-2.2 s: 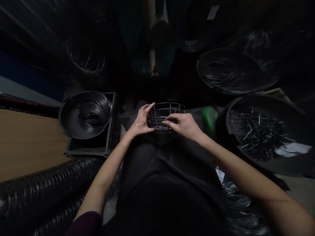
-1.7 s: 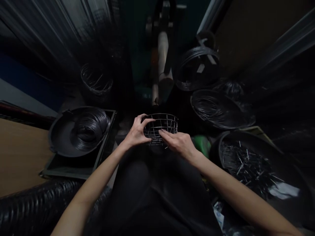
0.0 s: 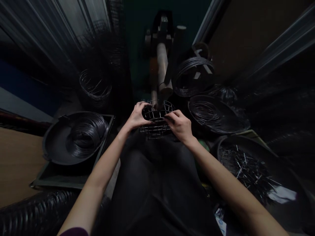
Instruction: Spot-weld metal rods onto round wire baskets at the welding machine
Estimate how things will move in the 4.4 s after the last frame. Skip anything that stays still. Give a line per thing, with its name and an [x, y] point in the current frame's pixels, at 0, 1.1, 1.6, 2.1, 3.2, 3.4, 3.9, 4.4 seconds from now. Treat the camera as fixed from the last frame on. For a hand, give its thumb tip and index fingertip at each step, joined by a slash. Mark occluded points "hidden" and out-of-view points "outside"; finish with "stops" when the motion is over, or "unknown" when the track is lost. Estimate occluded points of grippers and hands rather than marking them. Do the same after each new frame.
round wire basket: [157, 120] [155, 115] [155, 130] [161, 126] [158, 124] [157, 122] [156, 114] [152, 106]
short metal rods: hidden [189, 142] [167, 143] [159, 126] [158, 120] hidden hidden hidden
left hand: [153, 123]/[151, 106] [142, 121]/[132, 104] [150, 140]/[148, 119] [153, 134]/[154, 118] [153, 128]/[153, 111] [153, 124]/[153, 109] [152, 114]/[150, 100] [145, 124]/[135, 98]
right hand: [165, 117]/[165, 117] [195, 138]/[185, 142] [169, 149]/[168, 144] [162, 133]/[157, 127] [161, 126]/[158, 121] [165, 122]/[163, 120] [162, 109]/[164, 109] [242, 151]/[239, 148]

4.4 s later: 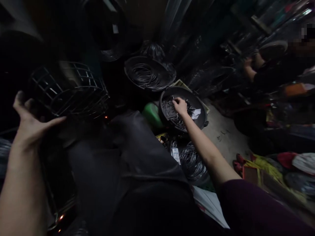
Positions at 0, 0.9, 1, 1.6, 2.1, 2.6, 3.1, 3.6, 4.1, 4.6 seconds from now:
round wire basket: [69, 92] [69, 92] [68, 92] [71, 92] [85, 112] [94, 120] [88, 111] [85, 111] [81, 107] [76, 98]
short metal rods: hidden [173, 101] [174, 99] [175, 100] [167, 106] [98, 117] [88, 109] [83, 106] [94, 93] [107, 78]
left hand: [71, 121]/[22, 88] [65, 122]/[23, 92] [68, 122]/[23, 92] [69, 129]/[26, 96] [71, 132]/[21, 111] [95, 134]/[82, 115] [88, 124]/[72, 103] [83, 120]/[66, 100] [78, 111]/[59, 91] [68, 112]/[32, 82]
right hand: [174, 101]/[172, 100] [171, 103]/[172, 103] [171, 101]/[171, 102] [173, 105]/[173, 104] [160, 105]/[159, 107] [100, 127]/[97, 122] [94, 115]/[90, 114] [88, 112]/[84, 110] [89, 99]/[91, 98] [104, 83]/[105, 93]

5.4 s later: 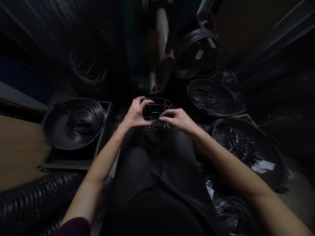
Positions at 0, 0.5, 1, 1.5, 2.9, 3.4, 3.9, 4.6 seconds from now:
round wire basket: [157, 114] [159, 108] [157, 104] [155, 103] hidden hidden [156, 105] [159, 113]
short metal rods: [160, 118] [160, 106] hidden hidden hidden hidden hidden hidden
short metal rods: hidden hidden hidden hidden [238, 128] [230, 125] [229, 139] [165, 119]
left hand: [151, 121]/[152, 102] [154, 115]/[153, 99] [152, 110]/[151, 94] [153, 105]/[149, 86] unknown
right hand: [159, 119]/[160, 119] [163, 113]/[158, 108] [161, 107]/[156, 103] [162, 102]/[157, 98] [238, 131]/[235, 131] [227, 128]/[227, 125] [226, 133]/[227, 137] [164, 123]/[163, 123]

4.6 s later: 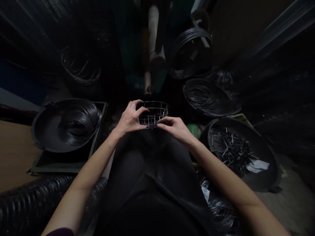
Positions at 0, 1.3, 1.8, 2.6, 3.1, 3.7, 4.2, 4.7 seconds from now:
round wire basket: [153, 115] [151, 107] [148, 98] [146, 111] [151, 114] [154, 110] [154, 107] [152, 105]
short metal rods: [158, 121] hidden hidden [161, 126] [152, 112] [153, 112] hidden hidden
left hand: [147, 125]/[147, 111] [148, 109]/[145, 93] [147, 97]/[144, 81] [138, 120]/[138, 102] [145, 121]/[145, 105] [146, 119]/[147, 106] [147, 114]/[147, 99] [146, 110]/[146, 95]
right hand: [158, 125]/[157, 124] [158, 104]/[156, 103] [156, 92]/[157, 91] [162, 131]/[160, 124] [154, 123]/[151, 115] [154, 115]/[151, 112] [157, 113]/[151, 108] [155, 108]/[151, 104]

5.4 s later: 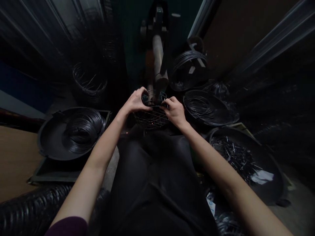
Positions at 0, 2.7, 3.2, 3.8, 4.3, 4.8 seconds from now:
round wire basket: [152, 111] outside outside hidden hidden hidden
round wire grid frame: hidden [144, 140] [144, 140] [156, 153] stops
thin wire ring: hidden hidden hidden hidden [189, 69] [173, 140]
left hand: [151, 110]/[148, 95] outside outside/[84, 233] [145, 143]/[145, 141] [144, 143]/[143, 140] [135, 134]/[138, 123]

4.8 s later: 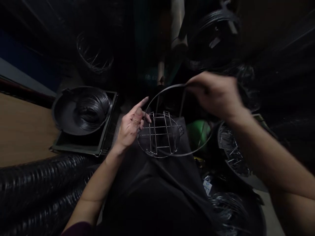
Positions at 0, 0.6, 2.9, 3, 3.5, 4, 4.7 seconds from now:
thin wire ring: [181, 120] [163, 134] [163, 130] [165, 130] [162, 135] [163, 133] [164, 133]
thin wire ring: hidden hidden [52, 112] [57, 109] [163, 133] stops
left hand: [141, 109]/[145, 100] [144, 124]/[144, 118] [41, 121]/[43, 123] [43, 119]/[47, 124] [151, 113]/[153, 114] [149, 118]/[152, 113] [148, 120]/[150, 115]
right hand: [191, 88]/[185, 85] [163, 112]/[157, 110] [170, 143]/[167, 144] [162, 149]/[159, 153] [196, 137]/[192, 133] [185, 137]/[184, 131] [180, 148]/[182, 140]

